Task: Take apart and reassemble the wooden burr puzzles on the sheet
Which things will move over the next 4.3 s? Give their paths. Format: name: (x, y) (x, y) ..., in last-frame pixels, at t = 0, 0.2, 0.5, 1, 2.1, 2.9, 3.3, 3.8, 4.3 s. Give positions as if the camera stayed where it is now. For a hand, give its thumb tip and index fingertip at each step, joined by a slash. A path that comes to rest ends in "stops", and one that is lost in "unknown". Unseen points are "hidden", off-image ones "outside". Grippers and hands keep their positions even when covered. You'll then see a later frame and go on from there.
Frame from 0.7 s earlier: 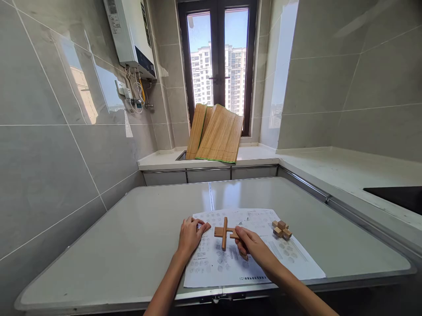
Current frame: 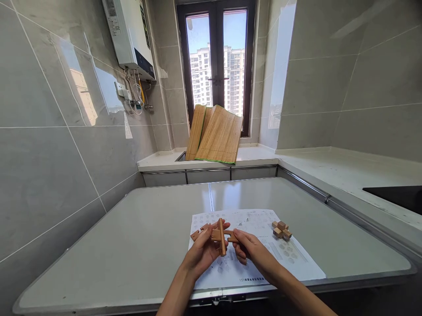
flat notched wooden piece: (198, 233) (198, 233) (198, 233) (198, 233) (202, 229) (202, 220) (199, 221) stops
flat slotted wooden piece: (222, 237) (217, 238) (214, 237) (194, 225) (200, 224) (198, 215) stops
flat notched wooden piece: (226, 235) (224, 235) (224, 236) (220, 248) (205, 234) (204, 223) (201, 225) stops
left hand: (212, 223)/(223, 221) (213, 225)/(220, 223) (211, 225)/(215, 222) (195, 213)/(197, 211) (207, 237)/(203, 224) (200, 226)/(197, 216) (200, 240)/(189, 226) (197, 248)/(193, 235) (197, 247)/(194, 236)
right hand: (234, 229)/(235, 246) (234, 230)/(236, 248) (233, 231)/(236, 249) (225, 237)/(234, 256) (211, 233)/(216, 236) (235, 241)/(242, 253) (235, 242)/(241, 253) (236, 248)/(238, 256) (237, 246)/(239, 254)

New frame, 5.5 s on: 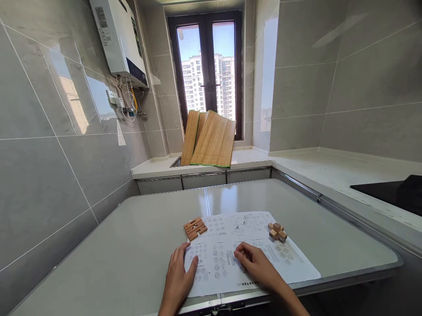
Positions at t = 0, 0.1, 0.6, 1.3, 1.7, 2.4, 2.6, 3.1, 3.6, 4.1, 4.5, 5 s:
light notched wooden block: (277, 232) (277, 232) (277, 232) (277, 232) (277, 232) (277, 232) (277, 232) (279, 231) (276, 230) (238, 241) (225, 255) (225, 254)
left hand: (194, 256)/(190, 244) (194, 256)/(190, 244) (194, 256)/(190, 245) (195, 255)/(191, 244) (195, 255)/(191, 245) (195, 256)/(192, 246) (195, 257)/(192, 247) (195, 256)/(193, 247) (195, 256)/(193, 247) (227, 256)/(222, 239) (234, 260)/(227, 241) (235, 267)/(224, 238)
right hand: (234, 251)/(237, 260) (234, 251)/(237, 260) (237, 246)/(240, 256) (238, 246)/(240, 255) (238, 246)/(241, 256) (241, 242)/(242, 251) (253, 235)/(253, 242) (276, 228)/(280, 222) (273, 229)/(273, 224) (247, 240)/(243, 236) (235, 252)/(232, 251) (236, 252)/(232, 249)

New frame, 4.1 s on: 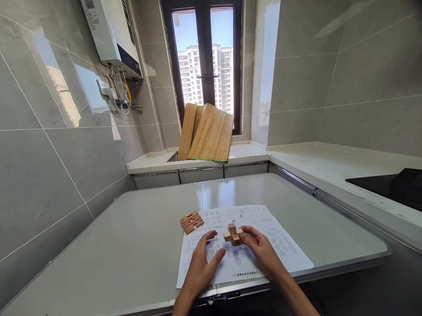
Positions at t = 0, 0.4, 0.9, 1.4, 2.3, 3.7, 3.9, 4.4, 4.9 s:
light notched wooden block: (233, 234) (220, 249) (220, 247) (220, 249) (223, 256) (220, 249) (219, 244) stops
left hand: (222, 249)/(217, 233) (229, 253)/(222, 234) (230, 260)/(219, 232) (230, 261)/(220, 234) (235, 273)/(225, 242) (230, 265)/(220, 233) (228, 259)/(218, 229) (215, 242)/(223, 235) (216, 242)/(222, 236)
right hand: (242, 233)/(238, 229) (230, 245)/(227, 244) (231, 245)/(227, 242) (230, 244)/(229, 247) (232, 257)/(229, 260) (225, 241)/(233, 262) (226, 239)/(234, 257) (226, 245)/(232, 254) (226, 244)/(231, 256)

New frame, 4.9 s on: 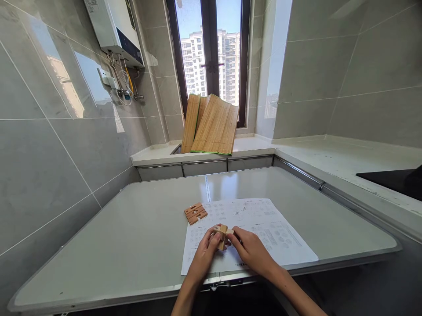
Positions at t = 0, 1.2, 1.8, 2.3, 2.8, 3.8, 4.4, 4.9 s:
light notched wooden block: (222, 236) (224, 237) (215, 231) (213, 235) (216, 237) (216, 237) (208, 235) (194, 229)
light notched wooden block: hidden (219, 241) (227, 235) (232, 226) (226, 233) (203, 238) (199, 238) (188, 230)
light notched wooden block: hidden (224, 231) (230, 229) (236, 219) (231, 226) (224, 228) (214, 232) (199, 227)
left hand: (219, 232)/(224, 226) (231, 248)/(219, 223) (219, 233)/(211, 221) (219, 238)/(209, 225) (225, 239)/(224, 228) (205, 244)/(203, 248) (200, 245)/(195, 247) (187, 238)/(183, 236)
right hand: (229, 235)/(234, 246) (230, 243)/(228, 244) (234, 238)/(232, 239) (238, 232)/(236, 232) (236, 237)/(232, 234) (230, 235)/(235, 240) (216, 240)/(220, 241) (201, 237)/(204, 236)

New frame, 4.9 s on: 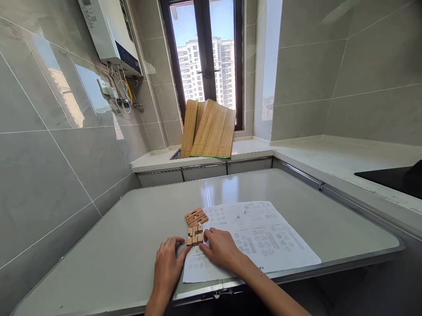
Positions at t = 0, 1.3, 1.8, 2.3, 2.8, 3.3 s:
left hand: (188, 245)/(185, 243) (179, 255)/(181, 262) stops
right hand: (203, 243)/(206, 243) (250, 236)/(251, 247) (251, 235)/(253, 248) (251, 235)/(256, 252) stops

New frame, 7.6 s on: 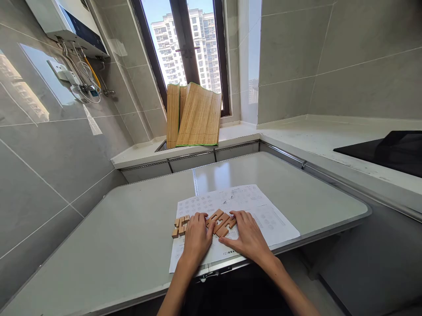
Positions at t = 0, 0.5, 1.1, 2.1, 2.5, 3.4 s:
flat notched wooden piece: (221, 222) (221, 222) (221, 222) (230, 223) (225, 227) (224, 223)
flat slotted wooden piece: (215, 217) (216, 216) (218, 217) (219, 217) (205, 217) (212, 222)
left hand: (212, 221)/(210, 218) (215, 219)/(211, 224) (218, 219)/(217, 227) (216, 219)/(217, 226) (204, 220)/(206, 224) (217, 229)/(214, 212)
right hand: (224, 238)/(229, 214) (230, 233)/(232, 213) (230, 234)/(232, 214) (233, 224)/(232, 226) (233, 225)/(234, 228) (235, 221)/(235, 224)

